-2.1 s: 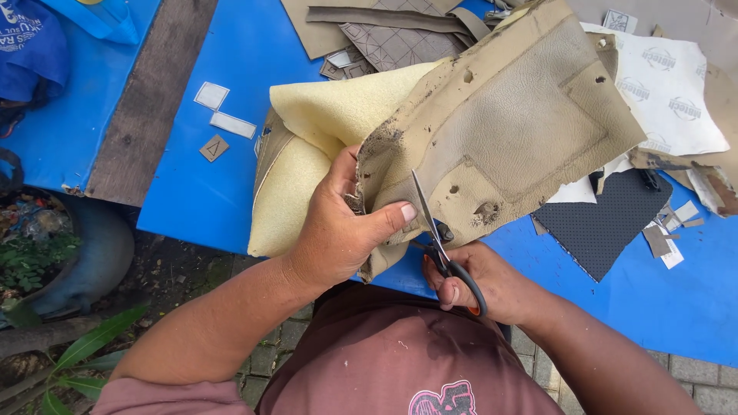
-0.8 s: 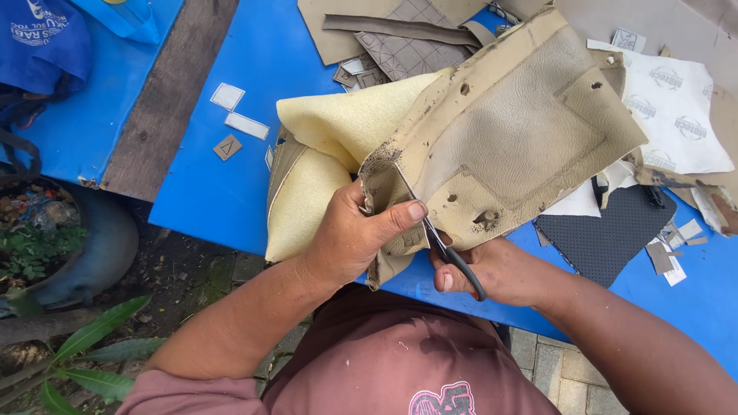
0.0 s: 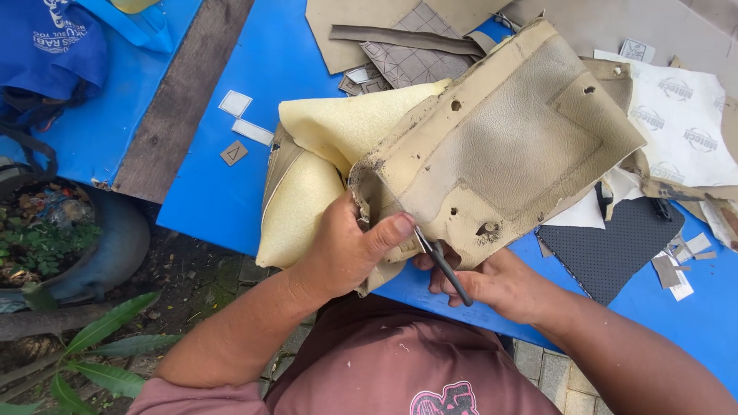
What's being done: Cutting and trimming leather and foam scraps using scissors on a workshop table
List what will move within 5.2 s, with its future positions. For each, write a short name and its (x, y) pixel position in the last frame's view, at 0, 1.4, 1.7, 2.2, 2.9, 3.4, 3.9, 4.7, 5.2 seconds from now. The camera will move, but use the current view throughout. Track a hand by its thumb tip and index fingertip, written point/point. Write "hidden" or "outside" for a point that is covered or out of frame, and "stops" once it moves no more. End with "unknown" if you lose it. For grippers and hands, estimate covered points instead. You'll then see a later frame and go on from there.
black and orange scissors: (426, 244) (432, 239) (431, 240) (421, 235) (424, 238) (418, 233) (419, 238) (483, 335) (606, 198)
foam-backed beige leather seat cover: (438, 161) (425, 167) (419, 166) (420, 169) (417, 167) (416, 168) (418, 169) (404, 162) (406, 150)
left hand: (414, 213)/(411, 207) (404, 224)/(404, 219) (390, 215)/(388, 218) (387, 220)/(383, 225) (382, 213)/(382, 231) (380, 218)/(379, 239) (384, 222)/(381, 242) (349, 192)/(356, 173) (411, 200)/(404, 206)
right hand: (439, 281)/(424, 274) (448, 284)/(448, 281) (449, 289)/(449, 287) (447, 276)/(456, 280) (445, 274)/(449, 275) (441, 272)/(454, 276) (437, 277)/(449, 276) (564, 385)/(487, 364) (626, 275)/(553, 261)

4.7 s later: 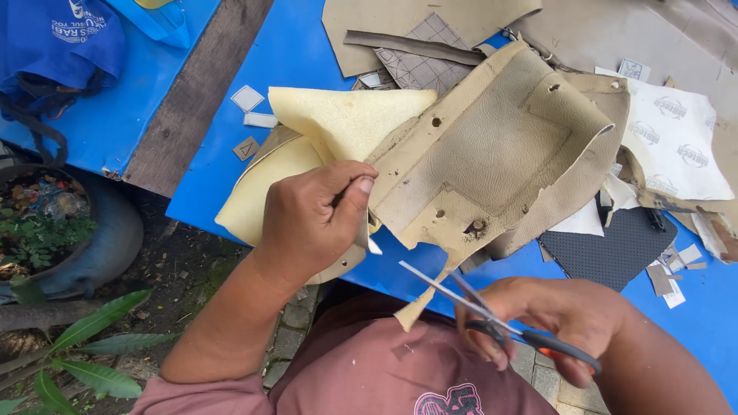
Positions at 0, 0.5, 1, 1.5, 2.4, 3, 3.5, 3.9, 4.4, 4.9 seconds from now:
black and orange scissors: (498, 324) (616, 198) (650, 154) (676, 129) (555, 237) (487, 298) (485, 246) (491, 241) (491, 245) (479, 245)
foam-backed beige leather seat cover: (421, 161) (423, 150) (488, 139) (528, 150) (490, 125) (428, 163) (424, 169) (423, 169) stops
left hand: (367, 188)/(374, 170) (425, 199)/(418, 204) (448, 48)/(430, 62) (583, 2)/(552, 17) (577, 133)/(525, 49) (449, 164)/(458, 159) (474, 183)/(467, 176) (486, 190)/(480, 187) (483, 197)/(476, 197) (474, 181)/(473, 170)
right hand: (582, 363)/(498, 355) (636, 266)/(562, 259) (596, 194)/(584, 169) (599, 146)/(657, 140) unknown

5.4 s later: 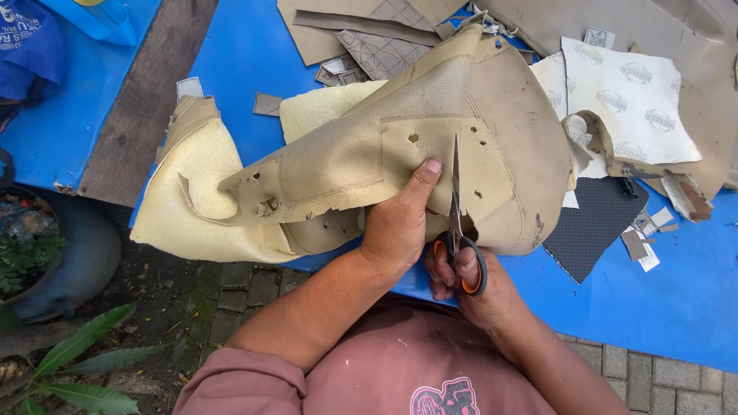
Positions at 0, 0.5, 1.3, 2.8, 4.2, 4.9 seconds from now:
black and orange scissors: (455, 219) (458, 214) (443, 220) (437, 206) (518, 142) (503, 157)
foam-backed beige leather seat cover: (386, 156) (389, 161) (375, 159) (375, 166) (380, 152) (392, 135)
left hand: (430, 165)/(423, 143) (437, 181)/(431, 163) (427, 150)/(425, 132) (407, 197)/(411, 178) (469, 138)/(489, 210) (507, 133)/(498, 175)
right hand: (461, 244)/(440, 278) (471, 237)/(440, 272) (444, 241)/(431, 272) (454, 225)/(435, 261) (534, 168)/(480, 232) (505, 187)/(488, 219)

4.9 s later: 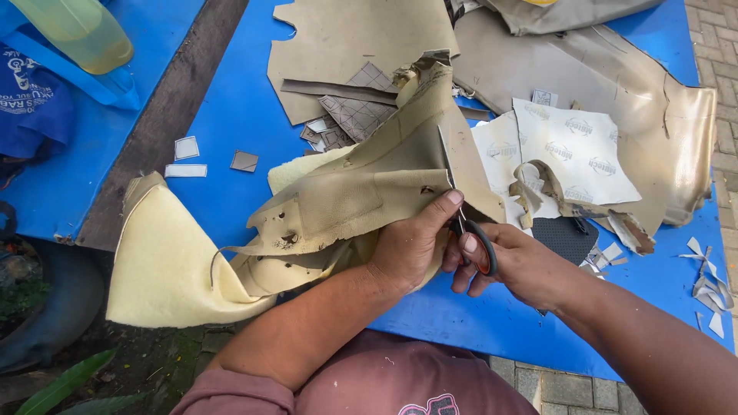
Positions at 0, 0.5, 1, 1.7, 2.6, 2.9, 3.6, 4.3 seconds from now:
black and orange scissors: (459, 212) (581, 188) (466, 195) (482, 205) (442, 250) (441, 250) (487, 242) (467, 269)
foam-backed beige leather seat cover: (363, 196) (402, 153) (377, 192) (381, 211) (357, 229) (354, 228) (397, 194) (390, 231)
left hand: (458, 195)/(453, 230) (585, 185)/(554, 238) (414, 298)/(435, 250) (407, 171)/(410, 150) (393, 238)/(396, 212) (397, 240)/(398, 220) (451, 187)/(452, 177) (410, 258)/(414, 244)
right hand: (460, 238)/(451, 265) (541, 276)/(537, 283) (479, 234)/(477, 252) (503, 241)/(492, 255) (474, 282)/(473, 270) (473, 281)/(469, 271) (502, 276)/(511, 283) (510, 300)/(492, 294)

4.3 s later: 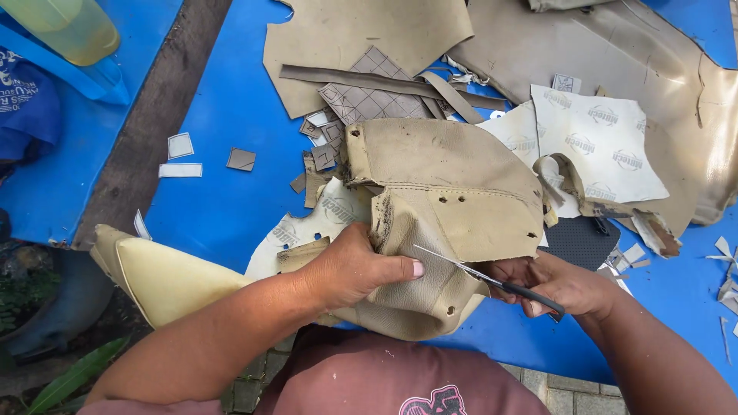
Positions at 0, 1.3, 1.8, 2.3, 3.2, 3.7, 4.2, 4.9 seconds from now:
black and orange scissors: (480, 274) (469, 278) (480, 282) (478, 285) (471, 288) (471, 289) (468, 279) (460, 281)
left hand: (418, 267)/(423, 249) (424, 279)/(425, 255) (409, 259)/(397, 267) (413, 262)/(401, 272) (426, 273)/(413, 276) (427, 283)/(416, 284) (411, 259)/(390, 280) (421, 267)/(406, 276)
right hand: (526, 312)/(505, 300) (493, 313)/(481, 295) (515, 315)/(467, 275) (516, 317)/(473, 291) (493, 323)/(489, 312) (493, 329)/(493, 314) (486, 308)/(492, 305) (487, 321)/(475, 305)

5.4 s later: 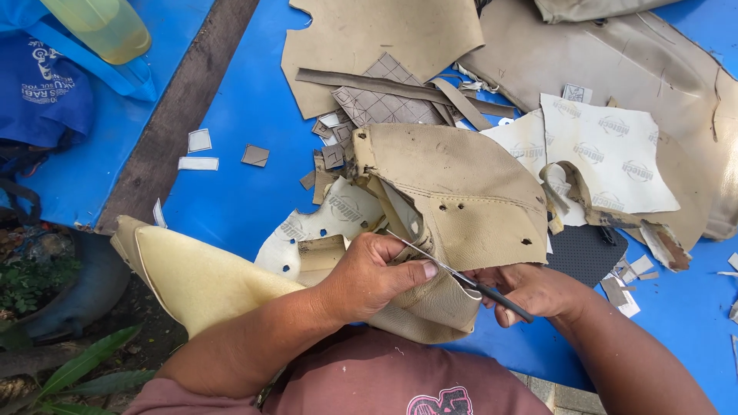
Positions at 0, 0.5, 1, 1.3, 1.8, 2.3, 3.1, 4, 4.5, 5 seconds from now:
black and orange scissors: (461, 278) (473, 274) (478, 290) (474, 287) (473, 293) (471, 287) (497, 308) outside (736, 345) (728, 295)
foam-backed beige leather seat cover: (398, 236) (400, 238) (401, 243) (401, 246) (402, 247) (400, 248) (400, 250) (389, 248) (348, 211) (296, 165)
beige leather panel with holes: hidden hidden hidden hidden hidden hidden hidden (588, 342) (582, 301) (564, 282)
left hand: (427, 271)/(426, 270) (428, 265)/(419, 246) (442, 284)/(433, 254) (441, 290)/(423, 263) (444, 297)/(427, 271) (449, 298)/(427, 272) (428, 276)/(433, 246) (429, 207)/(438, 208) unknown
right hand: (478, 326)/(472, 309) (503, 302)/(485, 302) (531, 315)/(476, 304) (503, 323)/(464, 312) (514, 318)/(489, 330) (511, 306)/(491, 322) (550, 352)/(509, 347) (683, 383)/(732, 335) (689, 320)/(737, 298) (661, 288)/(709, 276)

